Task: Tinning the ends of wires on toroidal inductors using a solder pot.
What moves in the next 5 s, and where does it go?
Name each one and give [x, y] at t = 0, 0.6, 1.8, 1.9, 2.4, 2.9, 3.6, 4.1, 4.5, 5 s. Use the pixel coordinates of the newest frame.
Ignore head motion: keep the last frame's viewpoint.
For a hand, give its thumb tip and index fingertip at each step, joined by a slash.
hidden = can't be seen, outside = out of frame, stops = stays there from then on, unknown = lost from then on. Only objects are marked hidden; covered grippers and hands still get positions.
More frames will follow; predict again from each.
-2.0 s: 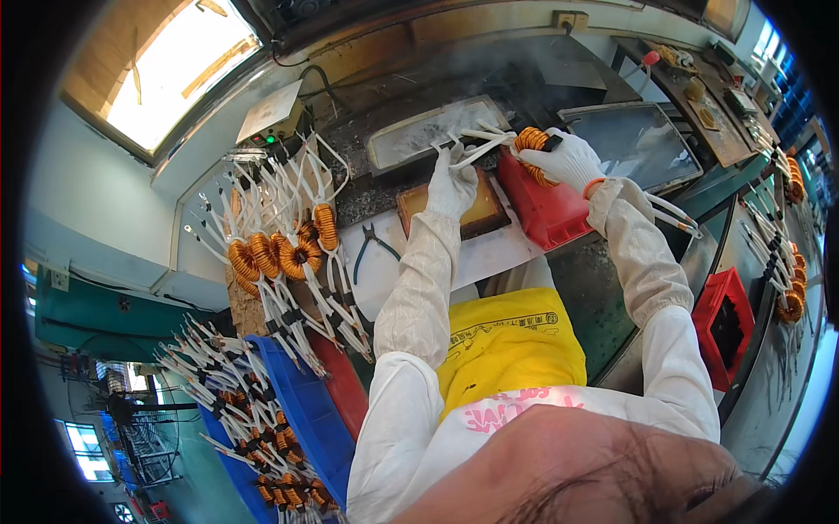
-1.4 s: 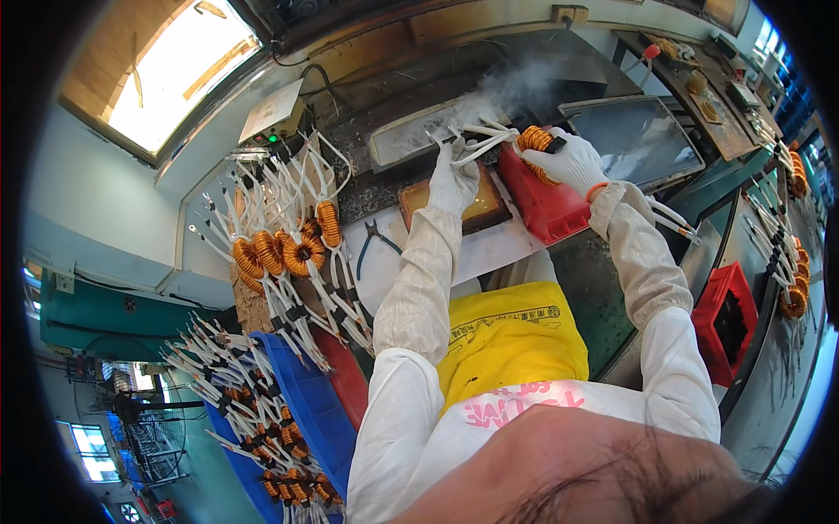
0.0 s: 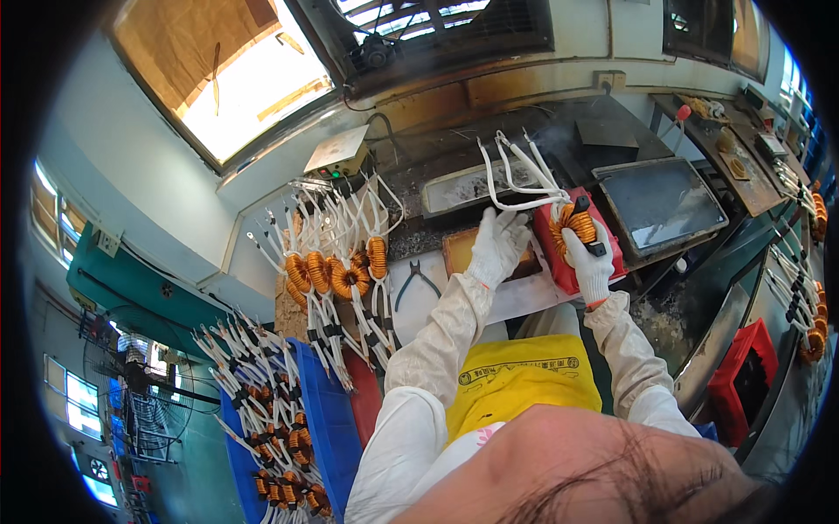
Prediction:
copper toroidal inductor with white leads: [577, 225] [494, 219] [348, 243] [354, 239] [351, 233] hidden hidden [356, 242] stops
left hand: [486, 210]/[512, 210] [474, 217]/[495, 207] [361, 237]/[342, 250] [364, 237]/[344, 248] [371, 228]/[342, 219] [378, 196]/[361, 191] [373, 191]/[363, 190] [385, 269]/[385, 261] [332, 379]/[333, 372] [295, 476]/[283, 474]
right hand: [568, 232]/[577, 222] [497, 234]/[498, 224] [564, 236]/[562, 231] [564, 234]/[562, 229] [563, 235]/[561, 229] [562, 235]/[560, 229] [563, 235]/[561, 229] [563, 231]/[560, 226] [563, 224]/[558, 220] [433, 404]/[431, 403]

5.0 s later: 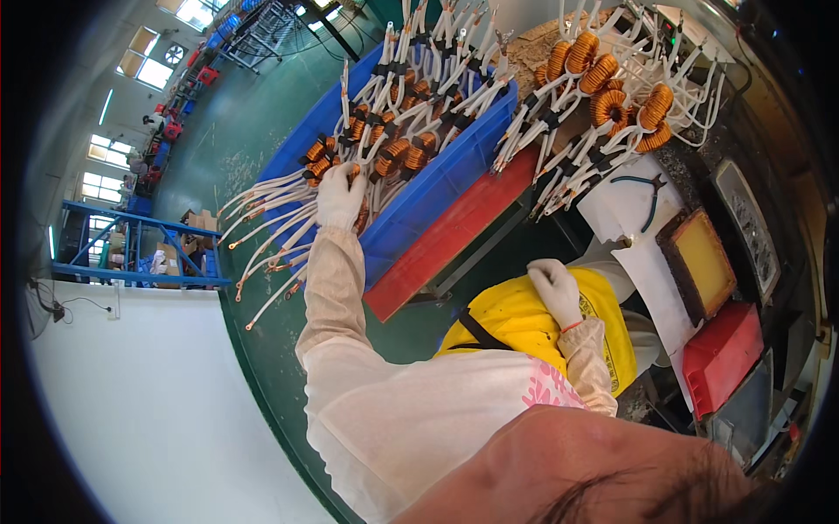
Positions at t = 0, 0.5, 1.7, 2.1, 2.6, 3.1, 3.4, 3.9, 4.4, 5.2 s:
copper toroidal inductor with white leads: [340, 172] [342, 178] [344, 177] [351, 168] [279, 140] [531, 213] [579, 284] [570, 306] [580, 301] [575, 293]
left hand: [359, 178]/[350, 164] [328, 186]/[326, 187] [331, 183]/[327, 185] [340, 174]/[335, 176] [240, 137]/[243, 144] [501, 170]/[500, 171] [582, 253]/[575, 252] [569, 282]/[563, 281] [584, 313]/[586, 300] [538, 224]/[557, 242]
right hand: [537, 272]/[534, 266] [543, 270]/[540, 266] [543, 271]/[539, 266] [542, 270]/[541, 264] [535, 274]/[533, 268] [594, 277]/[608, 248] [603, 357]/[625, 331] [588, 377]/[604, 359] [576, 307]/[593, 282] [562, 303]/[578, 285]

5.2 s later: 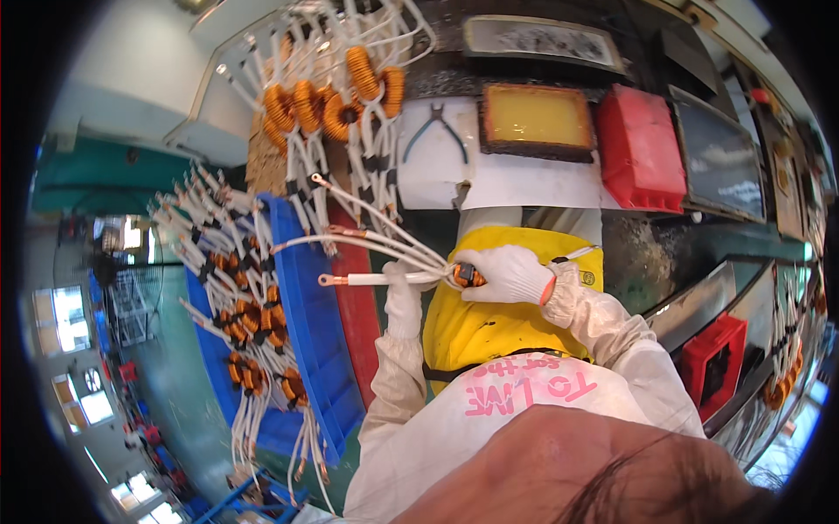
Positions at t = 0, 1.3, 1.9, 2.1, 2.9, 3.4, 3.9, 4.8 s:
copper toroidal inductor with white leads: [468, 274] [475, 287] [476, 282] [473, 283] [469, 289] stops
left hand: [387, 267]/[420, 251] [353, 251]/[388, 234] [351, 239]/[383, 237] [313, 268]/[328, 256] [302, 246]/[331, 242] [249, 251]/[279, 246] [335, 202]/[353, 200] [318, 198]/[340, 186]

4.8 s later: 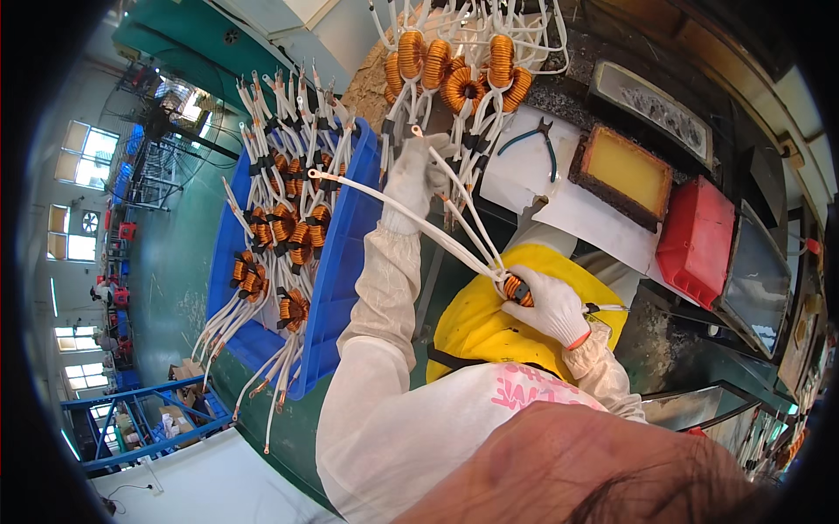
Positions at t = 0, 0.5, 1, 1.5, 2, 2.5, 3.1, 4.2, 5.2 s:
copper toroidal inductor with white leads: [516, 290] [525, 283] [523, 286] [531, 290] [530, 296] [530, 289] [644, 301] [689, 301] [687, 303]
left hand: [422, 142]/[445, 143] [430, 224]/[452, 236] [441, 270]/[460, 285] [376, 243]/[386, 239] [323, 188]/[358, 175] [370, 197]/[400, 194] [525, 219]/[540, 253] [631, 211]/[647, 222] [626, 211]/[643, 224]
right hand: [511, 305]/[516, 274] [517, 300]/[522, 268] [515, 301]/[522, 269] [535, 316]/[538, 272] [534, 327]/[542, 284] [522, 307]/[537, 274] [620, 308]/[651, 292] [683, 304]/[705, 297] [682, 308]/[706, 300]

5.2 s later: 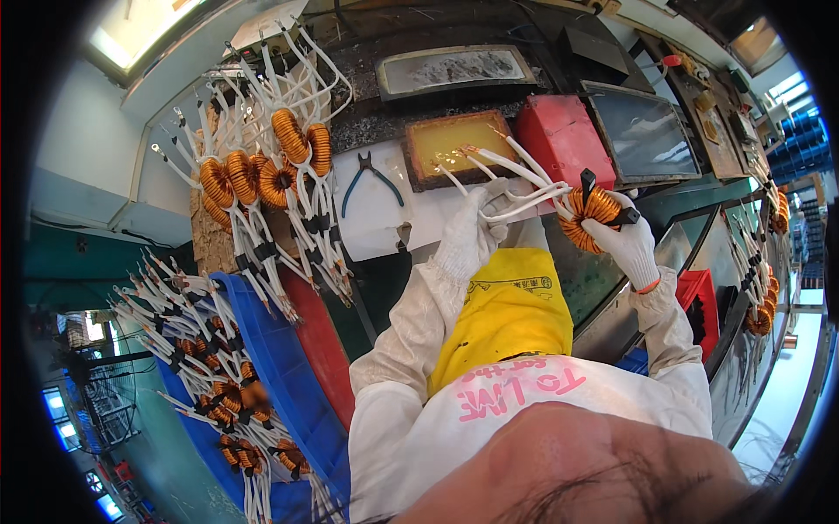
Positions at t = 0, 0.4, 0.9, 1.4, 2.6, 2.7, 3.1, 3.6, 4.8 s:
copper toroidal inductor with white leads: [590, 216] [598, 173] [578, 124] [573, 117] [567, 111] stops
left hand: [479, 186]/[503, 183] [498, 139]/[517, 139] [492, 98]/[503, 93] [488, 93]/[499, 88] [481, 90]/[491, 82] [480, 90]/[490, 81] [477, 87]/[488, 82] stops
right hand: [588, 222]/[605, 196] [594, 178]/[612, 152] [574, 127]/[593, 110] [569, 116]/[587, 107] [563, 109]/[583, 109] stops

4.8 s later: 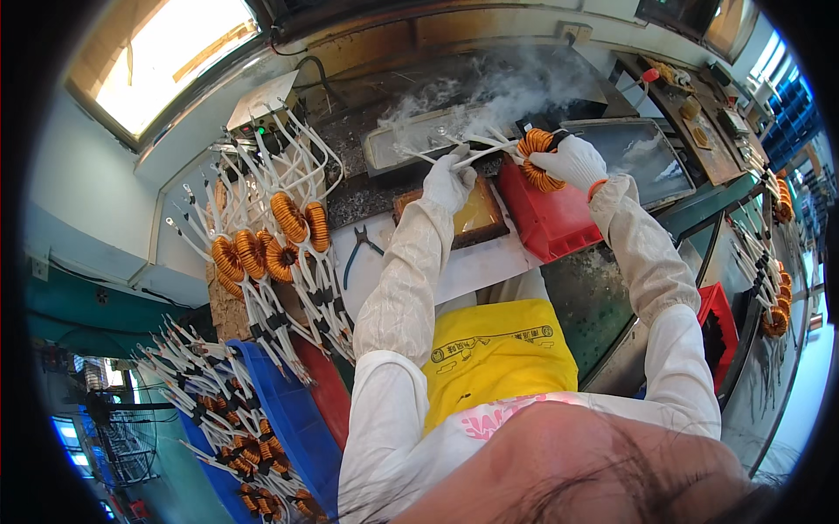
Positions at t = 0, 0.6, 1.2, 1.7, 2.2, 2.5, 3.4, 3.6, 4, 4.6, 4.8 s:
copper toroidal inductor with white leads: [541, 159] [540, 158] [557, 171] [571, 187] [580, 200] [582, 202] [566, 187] [553, 190] [494, 196] [284, 223] [241, 238]
left hand: [452, 154]/[464, 147] [451, 155]/[463, 147] [466, 160]/[479, 151] [478, 166]/[491, 156] [492, 168]/[505, 155] [502, 160]/[515, 151] [518, 224]/[524, 219] [519, 225]/[521, 215] [488, 213]/[489, 195] [297, 224]/[285, 214] [264, 233]/[244, 232]
right hand: [536, 159]/[557, 153] [535, 158]/[557, 152] [551, 171]/[570, 162] [564, 185]/[584, 173] [570, 208]/[593, 189] [566, 212]/[592, 197] [560, 197]/[578, 181] [554, 194]/[566, 180] [515, 189]/[498, 189] [519, 187]/[512, 183] [539, 187]/[534, 182]

